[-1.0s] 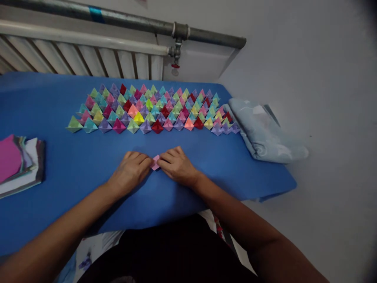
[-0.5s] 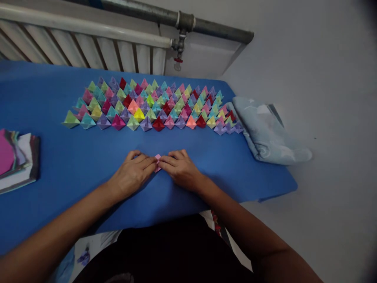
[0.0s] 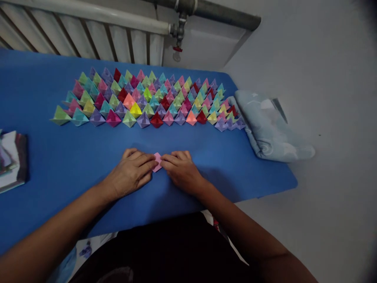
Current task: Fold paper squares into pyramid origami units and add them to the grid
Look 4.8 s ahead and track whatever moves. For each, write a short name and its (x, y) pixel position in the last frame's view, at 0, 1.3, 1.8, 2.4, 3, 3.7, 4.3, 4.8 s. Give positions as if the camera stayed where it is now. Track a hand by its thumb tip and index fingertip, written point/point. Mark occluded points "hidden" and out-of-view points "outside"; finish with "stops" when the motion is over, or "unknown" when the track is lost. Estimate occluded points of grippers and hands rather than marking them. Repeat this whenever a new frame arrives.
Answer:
left hand: (152, 168)/(159, 163) (155, 157)/(154, 161) (150, 157)/(148, 160) (150, 156)/(147, 161) (150, 157)/(146, 160) (145, 168)/(156, 162) (139, 172)/(150, 163) (160, 159)/(159, 162)
right hand: (165, 167)/(158, 163) (163, 159)/(165, 164) (162, 158)/(165, 163) (163, 158)/(164, 162) (163, 158)/(165, 161) stops

